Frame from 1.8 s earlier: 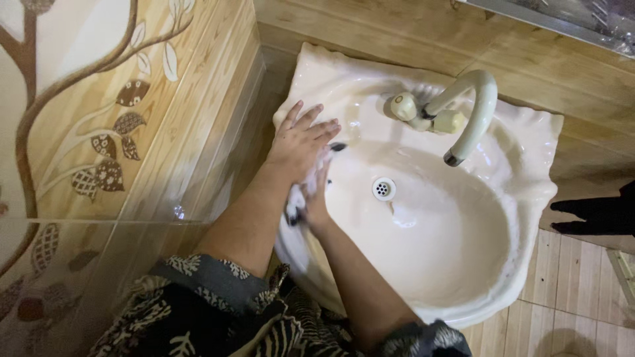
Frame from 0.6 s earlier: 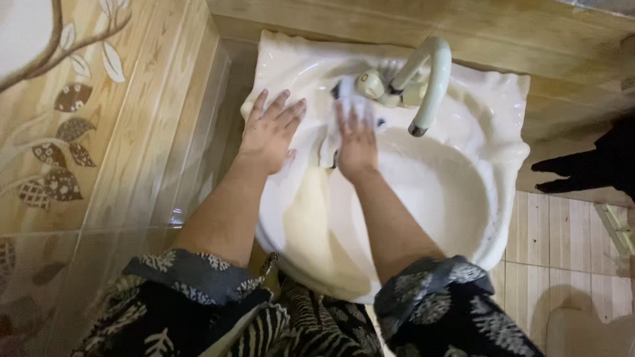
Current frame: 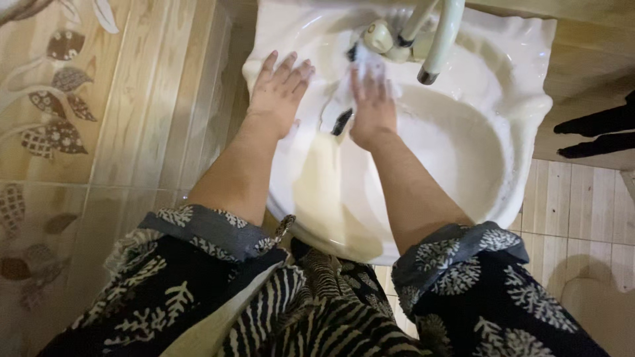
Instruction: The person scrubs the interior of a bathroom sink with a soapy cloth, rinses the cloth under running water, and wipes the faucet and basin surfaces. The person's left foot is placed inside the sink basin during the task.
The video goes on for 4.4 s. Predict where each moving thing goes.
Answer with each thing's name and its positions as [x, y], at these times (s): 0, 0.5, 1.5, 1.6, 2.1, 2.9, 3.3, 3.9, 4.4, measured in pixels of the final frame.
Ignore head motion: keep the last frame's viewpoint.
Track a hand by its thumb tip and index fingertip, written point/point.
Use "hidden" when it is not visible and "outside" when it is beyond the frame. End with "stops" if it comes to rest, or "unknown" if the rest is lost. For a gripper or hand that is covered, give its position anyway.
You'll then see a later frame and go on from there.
soapy black-and-white cloth: [359, 84] [342, 82] [347, 86] [326, 93] [334, 87] [323, 87] [361, 82] [374, 99] [351, 121]
left hand: [296, 120]/[308, 70] [292, 130]/[304, 75] [294, 139]/[303, 74] [294, 138]/[300, 76] [295, 128]/[305, 72] stops
right hand: [359, 123]/[356, 65] [335, 119]/[329, 64] [339, 124]/[331, 84] [315, 121]/[314, 81] [329, 125]/[326, 71] [315, 115]/[320, 73] [351, 124]/[357, 76] [371, 118]/[384, 90] [360, 111]/[360, 114]

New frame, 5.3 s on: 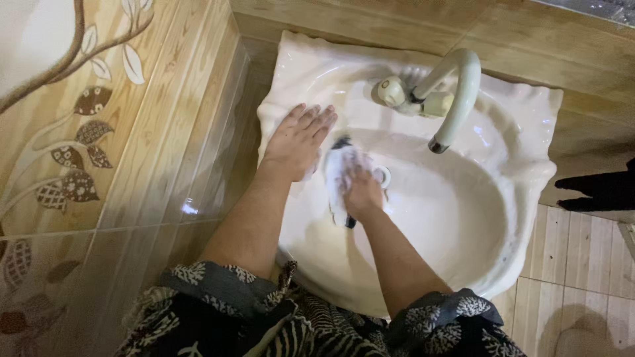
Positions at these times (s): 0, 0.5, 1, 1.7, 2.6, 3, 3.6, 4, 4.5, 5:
soapy black-and-white cloth: [346, 181] [321, 194] [384, 230] [327, 228] [360, 245] [364, 246] [371, 241] [363, 244] [407, 238] [401, 241]
left hand: [315, 153]/[331, 116] [312, 151]/[333, 117] [309, 159]/[329, 120] [314, 211]/[308, 176] [332, 237]/[332, 213] [342, 238]/[342, 212] [338, 241]/[337, 215] [335, 242]/[337, 216] [341, 243]/[339, 216] [339, 237]/[338, 209]
right hand: [339, 180]/[345, 154] [312, 196]/[319, 165] [374, 249]/[366, 216] [316, 243]/[313, 229] [357, 267]/[340, 248] [354, 267]/[346, 256] [350, 244]/[364, 219] [360, 259]/[344, 241] [377, 247]/[396, 220] [388, 251]/[387, 219]

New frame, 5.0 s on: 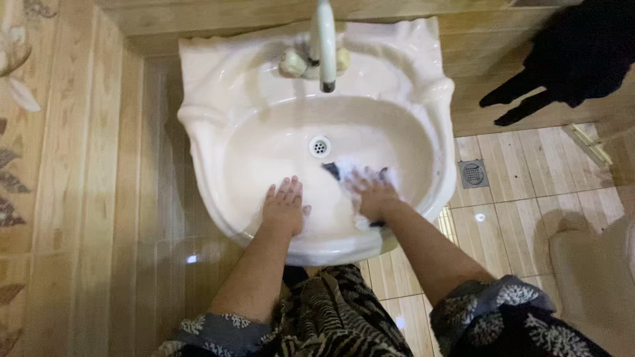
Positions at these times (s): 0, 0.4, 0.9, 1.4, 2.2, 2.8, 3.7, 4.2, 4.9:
soapy black-and-white cloth: [365, 190] [375, 182] [331, 188] [332, 186] [311, 200] [320, 208] [300, 216] [354, 205] [337, 195]
left hand: [307, 206]/[300, 183] [306, 204]/[297, 180] [314, 198]/[327, 183] [320, 189]/[321, 175] [312, 218]/[310, 191] [317, 219]/[310, 201] [297, 224]/[295, 214] [349, 225]/[351, 203] [326, 212]/[330, 188]
right hand: [356, 203]/[346, 176] [356, 192]/[361, 168] [328, 209]/[336, 207] [350, 194]/[347, 183] [321, 216]/[318, 190] [340, 225]/[336, 221] [317, 224]/[303, 206] [358, 221]/[355, 205] [337, 208]/[337, 180]

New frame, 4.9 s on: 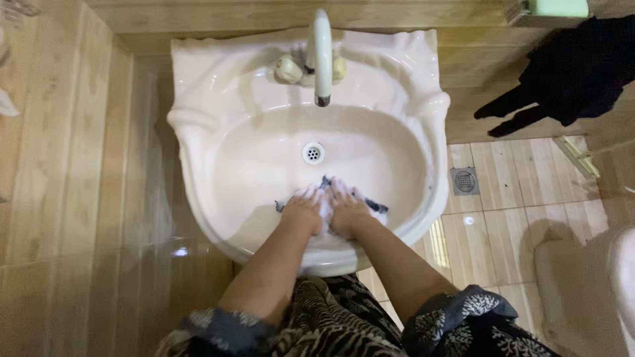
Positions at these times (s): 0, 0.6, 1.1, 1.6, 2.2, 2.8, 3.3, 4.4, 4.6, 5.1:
soapy black-and-white cloth: [326, 204] [352, 175] [309, 169] [258, 181] [310, 167] [261, 164] [258, 175] stops
cream faucet knob: [338, 68] [338, 68] [338, 68] [338, 68] [338, 68] [338, 68] [338, 68] [355, 68] [353, 70] [347, 69]
left hand: [316, 220]/[320, 195] [348, 183]/[346, 156] [298, 175]/[290, 148] [256, 204]/[244, 169] [231, 168]/[227, 128] [253, 175]/[265, 162] [280, 203]/[276, 200] [340, 137]/[342, 127] [342, 121]/[341, 114] [319, 114]/[328, 117]
right hand: [326, 217]/[328, 187] [357, 175]/[356, 147] [314, 171]/[317, 146] [262, 185]/[260, 151] [304, 172]/[309, 145] [272, 175]/[254, 143] [281, 166]/[282, 159] [347, 59]/[353, 74] [345, 60]/[346, 74] [347, 73]/[349, 73]

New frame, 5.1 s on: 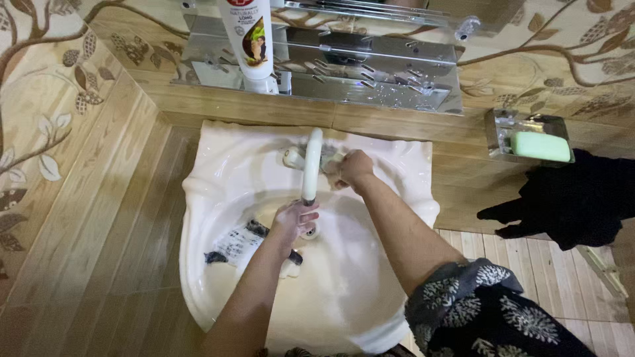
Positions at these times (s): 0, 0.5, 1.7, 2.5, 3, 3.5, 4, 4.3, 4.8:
cream faucet knob: [334, 163] [325, 159] [325, 159] [325, 159] [325, 159] [323, 160] [323, 161] [321, 164] [329, 162]
left hand: [301, 201]/[311, 203] [280, 208]/[299, 208] [305, 203]/[313, 202] [283, 200]/[298, 202] [296, 191]/[310, 192] [311, 181]/[312, 197] [309, 183]/[307, 197] [308, 197]/[297, 198] [295, 222]/[290, 203]
right hand: [334, 166]/[338, 165] [300, 201]/[296, 206] [302, 210]/[297, 210] [267, 197]/[274, 200] [295, 210]/[297, 204] [324, 169]/[320, 154] [322, 149]/[328, 155] [327, 148]/[328, 158] [325, 152]/[336, 161]

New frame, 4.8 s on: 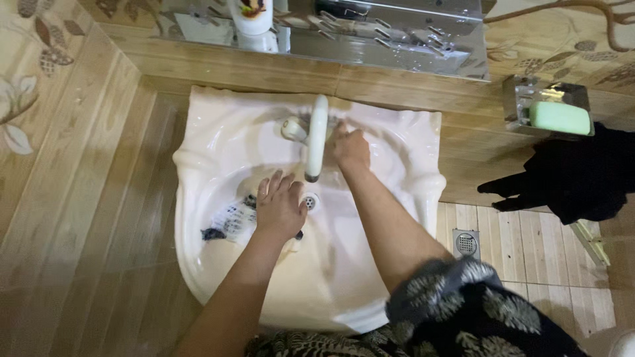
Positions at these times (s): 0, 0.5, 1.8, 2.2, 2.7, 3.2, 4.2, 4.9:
soapy black-and-white cloth: [242, 221] [263, 225] [268, 221] [317, 209] [261, 230] [278, 211] [255, 228] [293, 245]
left hand: [304, 203]/[298, 182] [252, 223]/[255, 195] [219, 231]/[224, 196] [214, 228]/[220, 194] [213, 226]/[220, 193] [209, 227]/[222, 197] [222, 223]/[227, 194] [223, 223]/[226, 192]
right hand: [336, 125]/[347, 134] [283, 215]/[282, 202] [245, 237]/[258, 210] [293, 211]/[313, 191] [243, 252]/[248, 227] [254, 220]/[276, 197] [233, 243]/[241, 217] [296, 243]/[306, 217]

